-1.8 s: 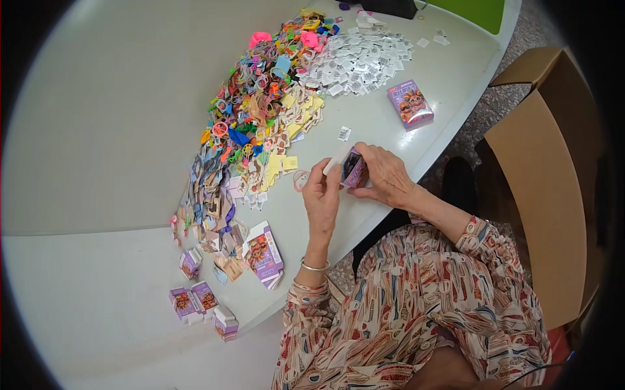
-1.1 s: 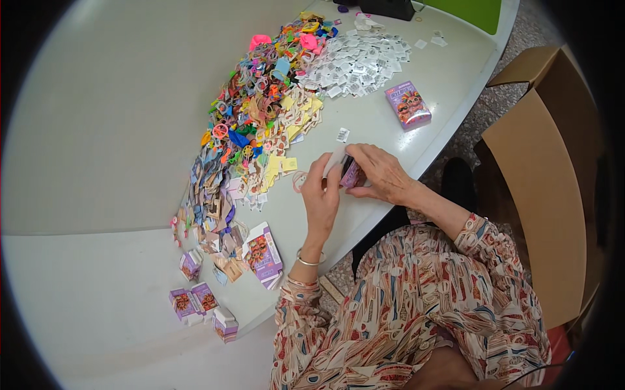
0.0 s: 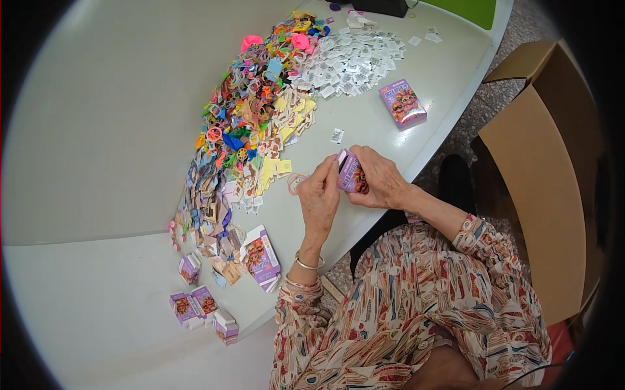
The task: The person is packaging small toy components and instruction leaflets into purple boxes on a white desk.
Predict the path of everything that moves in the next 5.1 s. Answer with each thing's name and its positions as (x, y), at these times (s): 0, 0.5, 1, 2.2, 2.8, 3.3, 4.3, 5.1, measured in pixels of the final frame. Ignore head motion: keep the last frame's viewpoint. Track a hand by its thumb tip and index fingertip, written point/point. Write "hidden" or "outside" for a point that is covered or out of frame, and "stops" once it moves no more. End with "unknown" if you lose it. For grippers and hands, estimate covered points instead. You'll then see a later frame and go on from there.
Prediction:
purple toy box: (352, 172) (357, 175) (354, 164) (401, 101) stops
purple toy box: (259, 257) (259, 257) (259, 257) (254, 250) (327, 199) (338, 190) (358, 211) (365, 210)
left hand: (337, 167)/(336, 156) (348, 186)/(346, 160) (340, 174)/(336, 165) (279, 250)/(255, 250) (311, 206)/(303, 193) (331, 199)/(328, 186) (351, 221)/(337, 178) (338, 198)/(338, 187)
right hand: (353, 189)/(351, 148) (351, 196)/(354, 149) (352, 185)/(358, 138) (348, 191)/(347, 157) (342, 178)/(332, 181) (338, 213)/(350, 160) (364, 217)/(357, 209) (363, 214)/(361, 204)

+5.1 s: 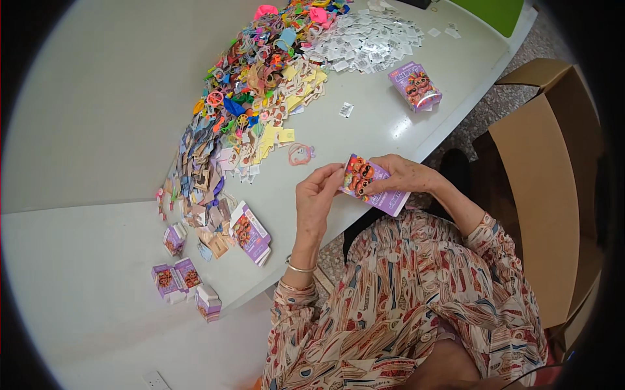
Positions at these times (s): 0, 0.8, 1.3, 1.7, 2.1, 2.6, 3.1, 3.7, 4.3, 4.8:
purple toy box: (373, 185) (377, 189) (371, 158) (369, 151) (370, 150) (355, 148) (355, 147) (372, 149) (366, 146) (361, 144)
pink ring toy: (301, 154) (301, 154) (301, 154) (304, 149) (307, 142) (312, 132) hidden hidden hidden hidden
small yellow card: (286, 136) (286, 136) (286, 136) (286, 136) (288, 134) (320, 136) hidden hidden hidden hidden
left hand: (340, 173)/(341, 162) (344, 185)/(349, 172) (342, 167)/(340, 155) (312, 153)/(306, 145) (290, 137)/(290, 121) (312, 124)/(315, 116) (339, 134)/(338, 119) (345, 110)/(339, 109) (317, 71)/(315, 69) (342, 147)/(347, 131)
right hand: (366, 192)/(363, 182) (364, 189)/(366, 185) (359, 189)/(363, 134) (363, 177)/(368, 130) (364, 175)/(368, 133) (355, 174)/(364, 131) (353, 173)/(366, 131) (369, 172)/(384, 130) unknown

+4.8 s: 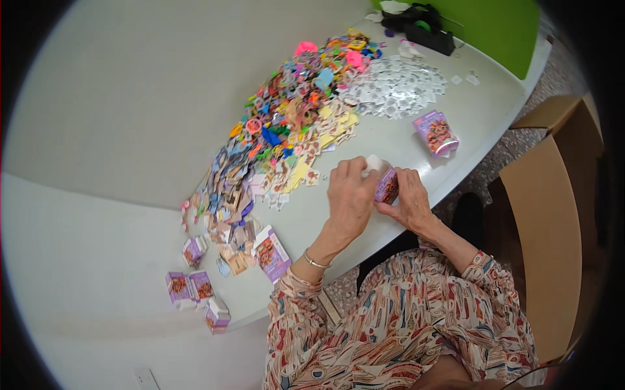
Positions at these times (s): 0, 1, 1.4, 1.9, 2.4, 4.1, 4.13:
purple toy box: (385, 184) (379, 186) (377, 184) (378, 186) (367, 187) stops
long brown card strip: hidden hidden (338, 180) (375, 172) (361, 183) stops
left hand: (369, 185)/(374, 171) (232, 201)/(231, 205) (316, 189)/(316, 176) (369, 192)/(374, 184) (306, 113)/(307, 111) (353, 174)/(354, 166) (354, 173)/(356, 166)
right hand: (379, 203)/(394, 171) (373, 203)/(387, 171) (373, 204)/(388, 170) (373, 208)/(385, 176) (368, 210)/(382, 175) (368, 208)/(384, 162) (368, 207)/(384, 162)

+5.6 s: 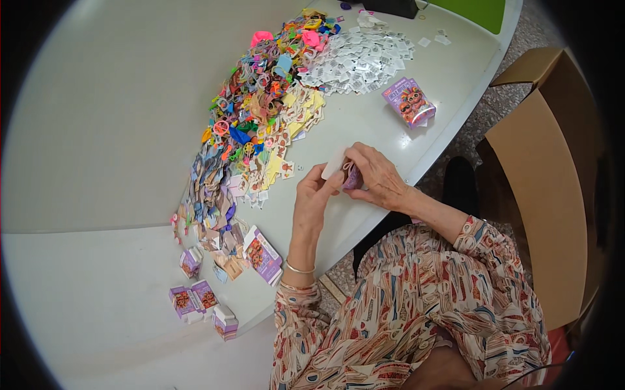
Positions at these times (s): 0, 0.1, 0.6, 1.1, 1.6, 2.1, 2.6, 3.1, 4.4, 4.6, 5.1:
purple toy box: (409, 101) (409, 101) (409, 101) (409, 101) (409, 101) (409, 101) (409, 101) (415, 106) (392, 125) (394, 128) (362, 139)
purple toy box: (350, 173) (350, 169) (351, 166) (351, 168) (355, 167) (390, 91) (406, 96) (407, 97) (372, 122) (376, 127) (341, 142)
left hand: (336, 173)/(334, 163) (340, 173)/(340, 161) (346, 173)/(340, 156) (332, 163)/(333, 155) (347, 182)/(343, 155) (332, 193)/(314, 172) (413, 148)/(376, 106) (414, 123)/(404, 81) (393, 144)/(362, 111) (396, 147)/(360, 113) (358, 153)/(345, 133)
right hand: (352, 192)/(348, 149) (352, 191)/(350, 146) (351, 188)/(352, 140) (355, 189)/(355, 149) (350, 188)/(356, 145) (385, 112)/(402, 75) (394, 107)/(418, 93) (429, 108)/(432, 102) (404, 136)/(400, 137) (404, 139)/(404, 140) (367, 183)/(375, 125)

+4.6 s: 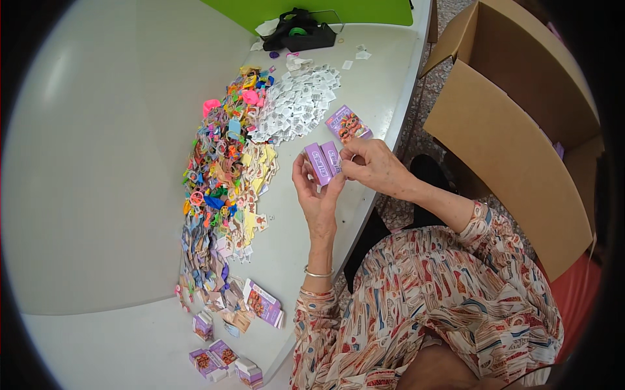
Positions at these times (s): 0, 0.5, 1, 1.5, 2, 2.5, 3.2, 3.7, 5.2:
purple toy box: (332, 159) (310, 178) (310, 191) (315, 191) (316, 199) (319, 198) (313, 198) (318, 188) (326, 210)
purple toy box: (317, 164) (293, 186) (289, 225) (308, 226) (317, 224) (317, 224) (306, 226) (308, 225) (322, 197)
left hand: (341, 174)/(304, 154) (309, 191)/(298, 176) (307, 230)/(279, 222) (330, 233)/(293, 217) (322, 210)/(311, 195) (321, 207)/(311, 195) (326, 237)/(300, 220) (325, 236)/(301, 219) (331, 222)/(311, 190)
right hand: (345, 165)/(347, 165) (328, 214)/(317, 161) (324, 197)/(318, 181) (332, 200)/(324, 183) (338, 202)/(323, 185) (336, 203)/(323, 185) (329, 207)/(322, 190) (316, 185)/(318, 172) (327, 194)/(329, 179)

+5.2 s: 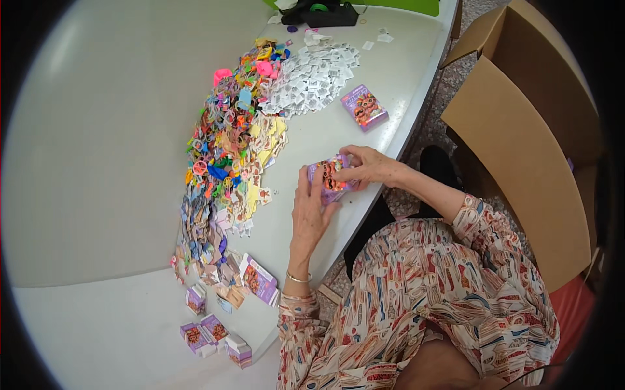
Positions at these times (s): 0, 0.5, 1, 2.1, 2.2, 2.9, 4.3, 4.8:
purple toy box: (333, 189) (336, 128) hidden (362, 108) stops
purple toy box: (330, 175) (338, 126) (365, 94) (356, 98) stops
purple toy box: (259, 280) (259, 280) (259, 280) (305, 216) (310, 213) (317, 205) (330, 207) (338, 211)
left hand: (337, 203)/(319, 167) (330, 147)/(316, 120) (359, 99)/(337, 86) (311, 220)/(278, 209) (308, 221)/(278, 210) (301, 216)/(280, 205) (312, 210)/(306, 203) (322, 220)/(306, 195)
right hand: (335, 173)/(338, 158) (351, 125)/(357, 117) (376, 97)/(388, 100) (318, 202)/(317, 200) (322, 195)/(320, 195) (327, 227)/(324, 187) (330, 222)/(323, 201) (335, 223)/(330, 209)

